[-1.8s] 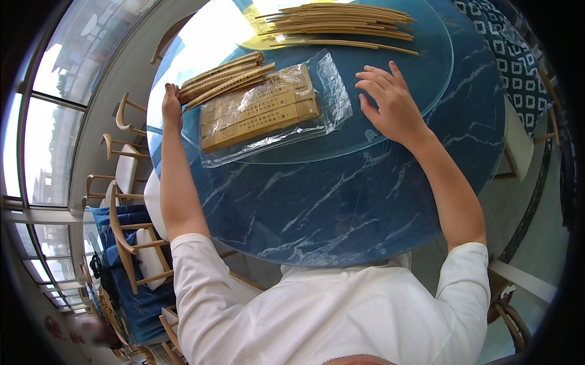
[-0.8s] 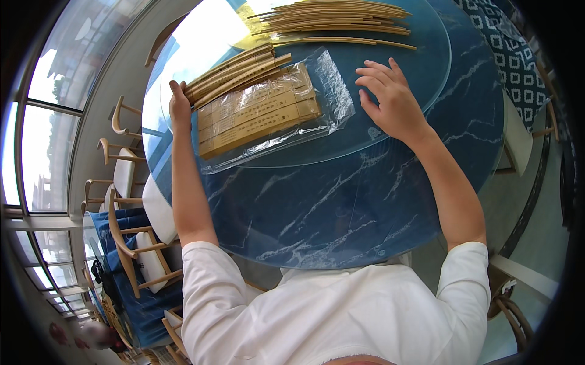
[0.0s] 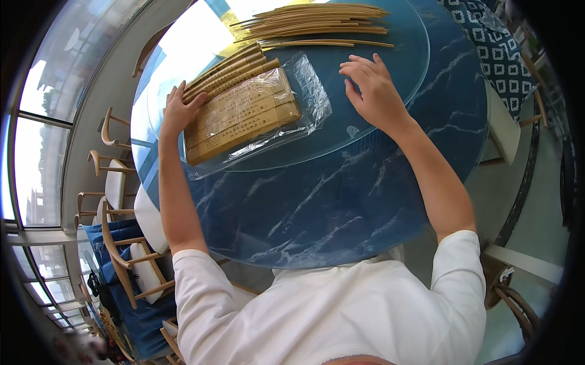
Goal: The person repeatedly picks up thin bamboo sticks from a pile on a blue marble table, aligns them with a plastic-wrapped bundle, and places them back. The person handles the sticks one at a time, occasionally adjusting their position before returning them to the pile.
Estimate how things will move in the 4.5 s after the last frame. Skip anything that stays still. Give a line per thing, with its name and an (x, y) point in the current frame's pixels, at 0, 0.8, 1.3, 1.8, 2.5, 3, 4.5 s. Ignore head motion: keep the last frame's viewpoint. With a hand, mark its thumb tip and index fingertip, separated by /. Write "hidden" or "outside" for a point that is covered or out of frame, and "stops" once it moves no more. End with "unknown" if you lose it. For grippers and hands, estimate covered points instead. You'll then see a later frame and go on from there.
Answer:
printed tan paper chopstick sleeve: hidden hidden hidden hidden (239, 124) (283, 88) (283, 56)
left hand: (204, 92)/(184, 83) (285, 121)/(267, 100) (284, 122)/(266, 102) unknown
right hand: (348, 81)/(344, 75) (300, 99)/(296, 89) (297, 98)/(295, 90) (296, 97)/(295, 92) (295, 97)/(292, 93) (325, 44)/(325, 38) (347, 7)/(337, 2)

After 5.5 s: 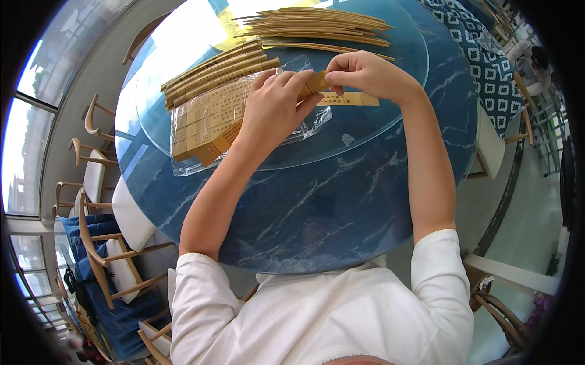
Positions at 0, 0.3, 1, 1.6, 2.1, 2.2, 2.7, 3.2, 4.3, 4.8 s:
printed tan paper chopstick sleeve: (270, 109) (265, 113) (285, 128) (249, 128) (252, 130) (254, 129) (255, 128) (253, 127) (250, 125) (241, 125)
thin bamboo chopstick: (344, 48) (338, 47) (320, 54) (362, 64) (363, 66) (363, 65) (365, 63) (366, 63) (367, 61) (369, 67)
left hand: (321, 97)/(313, 73) (318, 97)/(311, 76) (305, 90)/(324, 95) (277, 86)/(281, 83) (282, 91)/(290, 87) (282, 90)/(289, 86) (285, 91)/(292, 84) (288, 94)/(293, 79) (283, 82)/(289, 76) (293, 83)/(294, 86)
right hand: (330, 73)/(328, 78) (364, 45)/(362, 45) (359, 64)/(359, 63) (445, 62)/(434, 57) (447, 61)/(434, 56) (447, 61)/(435, 56) (451, 58)/(441, 56) (448, 58)/(441, 55) (452, 59)/(443, 57) (457, 61)/(448, 60)

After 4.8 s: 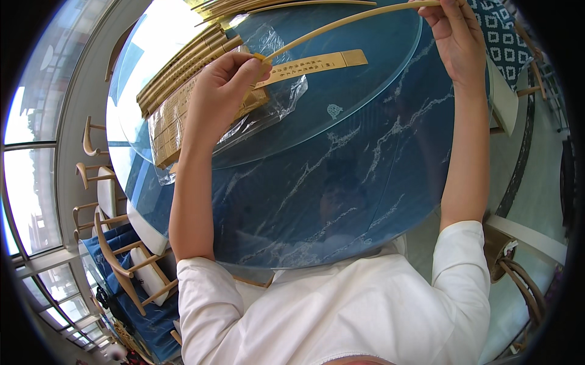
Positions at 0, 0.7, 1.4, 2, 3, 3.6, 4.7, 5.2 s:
printed tan paper chopstick sleeve: (210, 120) (209, 113) (208, 113) (211, 114) (205, 103) (164, 93) (218, 106) (229, 102)
thin bamboo chopstick: (345, 20) (343, 15) (344, 14) (350, 27) (326, 32) (286, 28) (280, 74) (260, 89)
left hand: (256, 60)/(261, 61) (260, 71)/(264, 65) (257, 61)/(266, 63) (260, 73)/(271, 68) (258, 70)/(249, 73) (228, 62)/(215, 63) (279, 81)/(272, 88) (293, 87)/(283, 92)
right hand: outside outside (460, 0)/(445, 1) outside/(443, 3) outside/(393, 23) (389, 4)/(368, 12) (360, 55)/(353, 50) (334, 68)/(330, 60)

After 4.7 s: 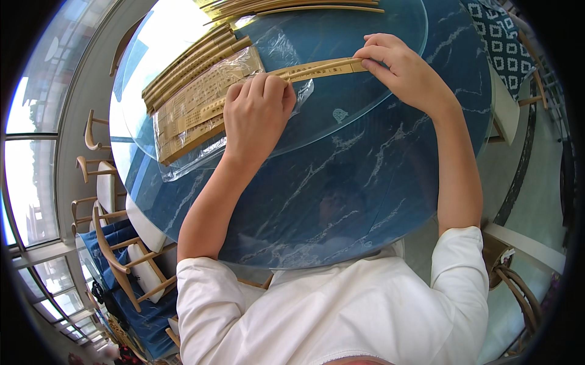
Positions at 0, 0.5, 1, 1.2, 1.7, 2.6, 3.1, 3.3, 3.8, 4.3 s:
printed tan paper chopstick sleeve: (226, 105) (237, 102) (240, 99) (239, 99) (237, 99) (238, 106) (223, 101) (206, 101) (182, 100) (192, 102)
thin bamboo chopstick: (288, 77) (268, 90) (251, 96) (251, 96) (245, 97) (239, 106) hidden hidden hidden hidden
thin bamboo chopstick: (320, 7) (320, 7) (320, 7) (320, 7) (320, 7) (320, 7) (314, 9) (314, 8) (336, 3) (329, 39)
left hand: (287, 84)/(279, 90) (300, 90)/(291, 94) (304, 93)/(295, 96) (303, 92)/(293, 96) (305, 94)/(295, 100) (307, 95)/(294, 101) (294, 83)/(289, 81) (274, 74)/(266, 72) (239, 63)/(235, 61) (241, 64)/(238, 61)
right hand: (366, 61)/(360, 56) (341, 73)/(338, 65) (326, 87)/(330, 80) (332, 82)/(334, 77) (322, 89)/(323, 84) (323, 94)/(313, 84) (368, 11)/(368, 9) (368, 13)/(369, 13) (420, 23)/(407, 17) (414, 35)/(401, 33)

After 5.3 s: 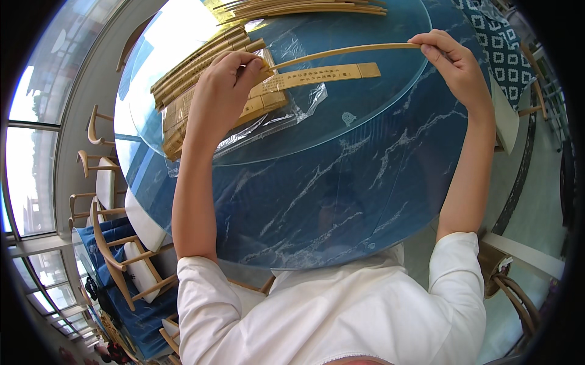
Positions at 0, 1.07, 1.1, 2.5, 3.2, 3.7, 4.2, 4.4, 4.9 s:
printed tan paper chopstick sleeve: (208, 104) (207, 104) (207, 104) (237, 111) (236, 109) (236, 114) (235, 106) (228, 103) (249, 111)
thin bamboo chopstick: (344, 49) (341, 55) (341, 55) (311, 85) (288, 92) (288, 92) (272, 95) (270, 94) (254, 109)
left hand: (257, 63)/(253, 63) (256, 59)/(253, 61) (257, 61)/(254, 62) (298, 87)/(293, 86) (299, 90)/(294, 87) (298, 89)/(294, 85) (301, 91)/(297, 87) (301, 91)/(298, 85) (317, 102)/(314, 95)
right hand: (423, 47)/(411, 45) (418, 56)/(407, 53) (418, 57)/(407, 54) (365, 76)/(368, 71) (342, 84)/(346, 76) (354, 78)/(352, 72) (342, 91)/(343, 87) (340, 93)/(338, 86) (327, 106)/(329, 101)

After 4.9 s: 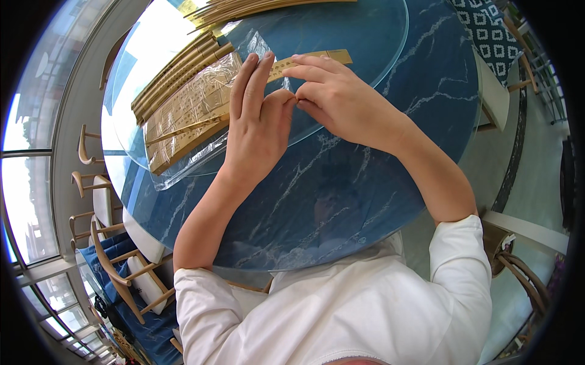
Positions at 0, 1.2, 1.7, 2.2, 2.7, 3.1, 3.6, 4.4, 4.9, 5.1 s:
printed tan paper chopstick sleeve: (222, 118) (216, 121) (219, 123) (220, 122) (233, 105) (232, 109) (171, 81) (173, 79) (170, 86) (170, 86)
printed tan paper chopstick sleeve: (281, 68) (281, 68) (281, 68) (281, 68) (281, 68) (281, 68) (281, 68) (281, 68) (271, 75) (276, 73)
left hand: (290, 100)/(285, 93) (276, 91)/(272, 83) (276, 94)/(276, 84) (287, 98)/(285, 86) (232, 113)/(229, 108) (235, 114)/(232, 109) (169, 94)/(167, 87) (180, 93)/(171, 81) (274, 88)/(267, 66) (275, 84)/(272, 68)
right hand: (301, 103)/(303, 97) (291, 101)/(288, 91) (292, 107)/(284, 88) (296, 99)/(291, 87) (308, 77)/(303, 69) (304, 86)/(302, 83) (306, 68)/(296, 51) (311, 65)/(303, 51) (322, 69)/(324, 54) (321, 68)/(325, 55)

